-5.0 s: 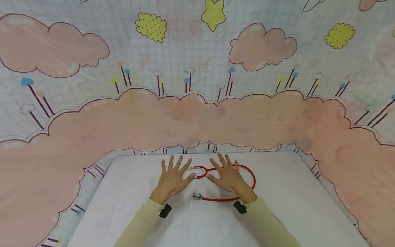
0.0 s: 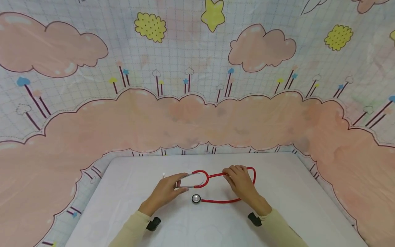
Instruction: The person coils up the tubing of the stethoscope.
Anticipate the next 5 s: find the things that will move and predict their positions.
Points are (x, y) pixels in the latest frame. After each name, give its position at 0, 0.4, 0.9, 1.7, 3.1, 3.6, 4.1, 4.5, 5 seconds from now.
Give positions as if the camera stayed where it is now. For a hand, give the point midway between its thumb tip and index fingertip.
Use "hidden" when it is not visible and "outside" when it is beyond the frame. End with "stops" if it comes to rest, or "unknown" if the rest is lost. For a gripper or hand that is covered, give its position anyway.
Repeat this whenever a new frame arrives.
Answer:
red stethoscope: (210, 176) (211, 176) (212, 181) (216, 185) (212, 177) (209, 173) (205, 171) (202, 167) (195, 169)
left hand: (184, 182) (185, 183) (187, 186) (196, 191) (194, 184) (191, 180) (188, 177) (186, 175) (181, 172)
right hand: (219, 174) (219, 173) (217, 174) (207, 172) (206, 179) (206, 178) (207, 179) (207, 186) (209, 193)

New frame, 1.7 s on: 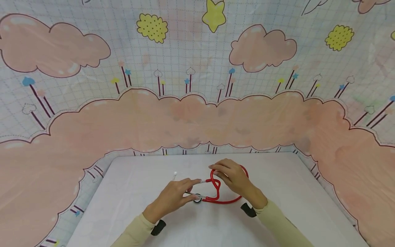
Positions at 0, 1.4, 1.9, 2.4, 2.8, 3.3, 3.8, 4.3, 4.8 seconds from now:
red stethoscope: (217, 184) (212, 176) (209, 173) (206, 170) (203, 167) (196, 168) (194, 170) (196, 172) (197, 173)
left hand: (197, 190) (195, 183) (192, 180) (189, 176) (187, 174) (182, 172) (181, 172) (182, 174) (184, 176)
right hand: (207, 172) (207, 178) (206, 177) (208, 179) (208, 185) (210, 192) (208, 197) (210, 197) (210, 192)

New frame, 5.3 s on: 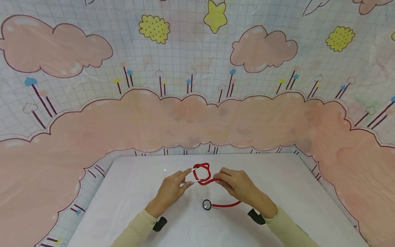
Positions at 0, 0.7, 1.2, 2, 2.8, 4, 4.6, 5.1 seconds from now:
red stethoscope: (202, 174) (210, 177) (213, 182) (214, 182) (203, 165) (194, 162) (196, 165) (200, 168)
left hand: (188, 177) (195, 181) (199, 186) (200, 185) (190, 173) (183, 167) (185, 170) (188, 174)
right hand: (210, 181) (211, 171) (211, 169) (209, 168) (207, 173) (202, 191) (206, 195) (208, 190)

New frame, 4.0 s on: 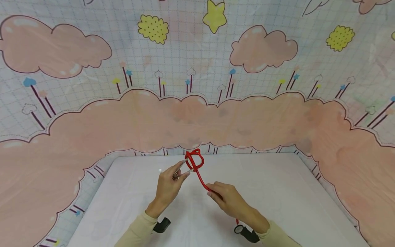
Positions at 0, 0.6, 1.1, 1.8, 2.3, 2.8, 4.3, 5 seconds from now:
red stethoscope: (194, 162) (196, 165) (199, 168) (208, 180) (214, 189) (216, 193) (214, 189) (206, 177)
left hand: (183, 167) (185, 171) (188, 174) (196, 185) (201, 192) (203, 196) (203, 193) (196, 182)
right hand: (202, 192) (205, 196) (208, 190) (211, 185) (214, 184) (214, 182) (209, 178) (206, 184)

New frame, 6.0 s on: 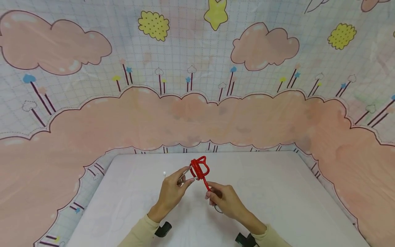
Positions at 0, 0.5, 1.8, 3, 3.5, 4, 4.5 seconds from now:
red stethoscope: (198, 169) (198, 170) (203, 174) (208, 175) (207, 175) (206, 176) (207, 179)
left hand: (188, 174) (188, 175) (193, 178) (197, 181) stops
right hand: (201, 189) (200, 190) (207, 190) (208, 185) (210, 182) (212, 173) (210, 172)

